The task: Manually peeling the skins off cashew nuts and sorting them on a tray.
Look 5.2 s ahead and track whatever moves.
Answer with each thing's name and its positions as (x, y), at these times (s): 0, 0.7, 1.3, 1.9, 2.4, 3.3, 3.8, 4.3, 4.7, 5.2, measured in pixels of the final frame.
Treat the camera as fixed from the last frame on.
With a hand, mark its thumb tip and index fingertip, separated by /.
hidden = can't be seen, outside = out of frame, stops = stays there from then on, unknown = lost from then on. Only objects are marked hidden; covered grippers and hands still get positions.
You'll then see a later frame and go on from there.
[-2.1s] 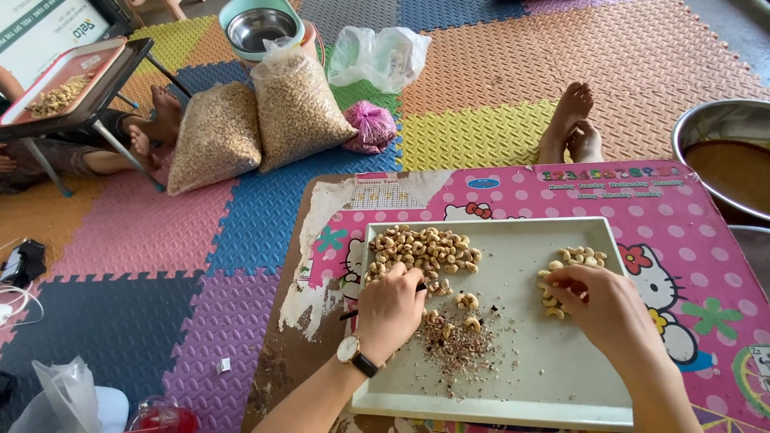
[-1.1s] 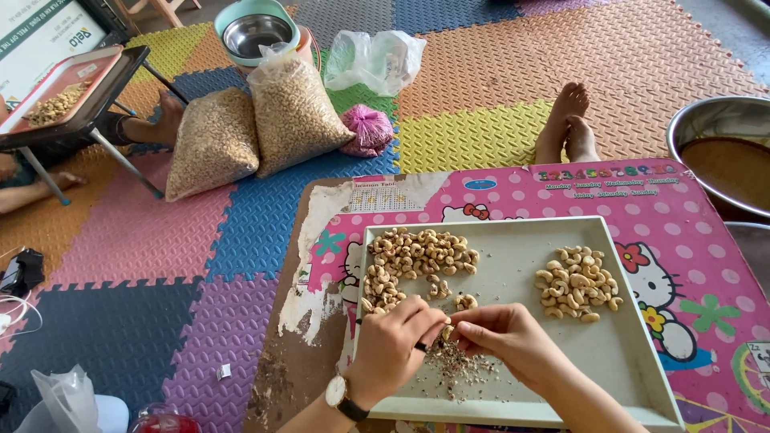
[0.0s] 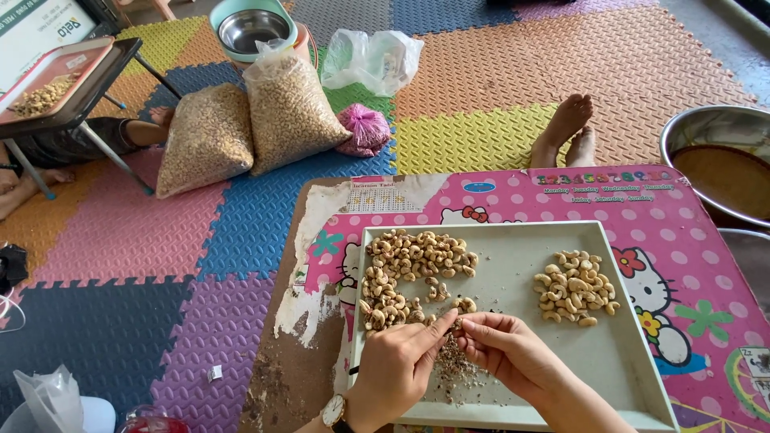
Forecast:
left hand: (433, 345)/(455, 307) (435, 348)/(456, 314) (433, 351)/(458, 313) (434, 346)/(461, 317) stops

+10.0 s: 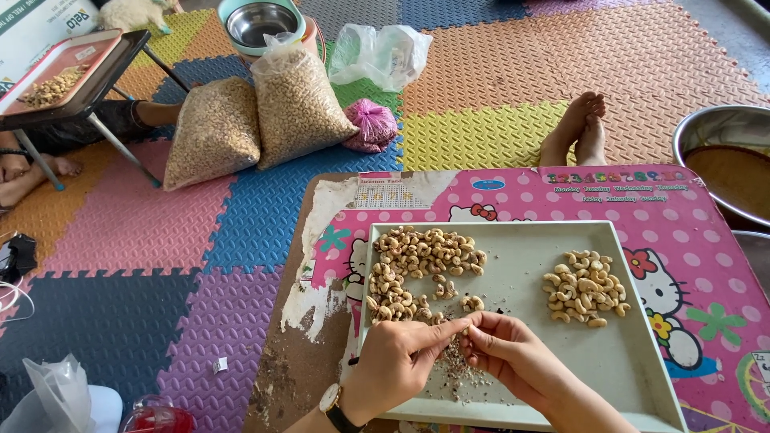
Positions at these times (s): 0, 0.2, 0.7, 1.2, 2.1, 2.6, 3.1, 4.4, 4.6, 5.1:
small black peeling knife: (409, 344) (408, 343) (411, 345) (409, 343) (408, 340) (409, 342) (412, 346) (405, 334) (397, 326) (417, 309)
cashew nut: (467, 330) (466, 329) (469, 327) (467, 327) (467, 326) (464, 329) (465, 327) (468, 326) (469, 321) (571, 290)
left hand: (441, 347)/(472, 318) (438, 345)/(468, 317) (445, 348)/(472, 317) (441, 346)/(469, 315) (434, 346)/(466, 315) (436, 343)/(467, 321) (441, 341)/(467, 318) (432, 330)/(438, 320) (436, 318)/(411, 333) (444, 301)/(450, 294)
right hand: (473, 333)/(461, 328) (472, 334)/(458, 329) (475, 331)/(458, 326) (476, 329)/(460, 326) (475, 328)/(461, 326) (474, 330)/(460, 328) (475, 330)/(459, 328) (472, 342)/(468, 327) (477, 328)/(468, 318) (583, 300)/(580, 289)

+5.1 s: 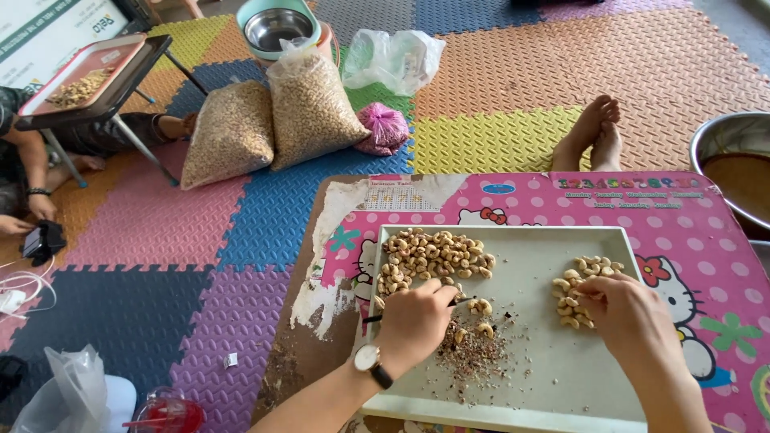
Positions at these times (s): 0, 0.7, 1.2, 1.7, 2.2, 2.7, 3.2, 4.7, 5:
small black peeling knife: (419, 310) (466, 331) (444, 346) (426, 322) (418, 350) stops
cashew nut: hidden (498, 326) (480, 341) (466, 329) (470, 329) (475, 331) (477, 329) (475, 329) (470, 320)
left hand: (445, 302)/(451, 295) (477, 334)/(480, 316) (464, 352)/(461, 348) (436, 329)/(449, 300) (451, 351)/(469, 317) (441, 358)/(472, 320) (449, 354)/(475, 323) (448, 357)/(472, 320) (445, 353)/(471, 315)
right hand: (586, 301)/(583, 290) (522, 328)/(509, 317) (503, 340)/(495, 339) (483, 333)/(469, 320) (482, 340)/(475, 317) (481, 341)/(474, 323) (483, 340)/(480, 328) (480, 344)/(481, 328) (477, 340)/(478, 321)

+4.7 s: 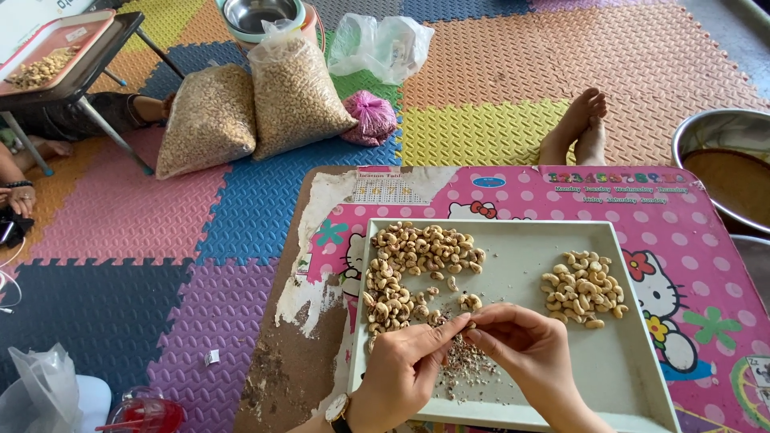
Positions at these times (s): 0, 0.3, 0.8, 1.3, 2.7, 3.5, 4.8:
cashew nut: (470, 325) (465, 316) (465, 307) (471, 306) (478, 325) (474, 325) (468, 325)
left hand: (443, 353)/(468, 316) (440, 348)/(467, 311) (443, 337)/(466, 296) (446, 336)/(464, 301) (444, 354)/(474, 324) (448, 351)/(471, 321) (441, 351)/(467, 320)
right hand: (474, 340)/(475, 324) (471, 335)/(472, 317) (467, 324)/(470, 302) (483, 317)/(474, 301) (481, 332)/(479, 323) (478, 338)/(476, 321) (472, 340)/(473, 323)

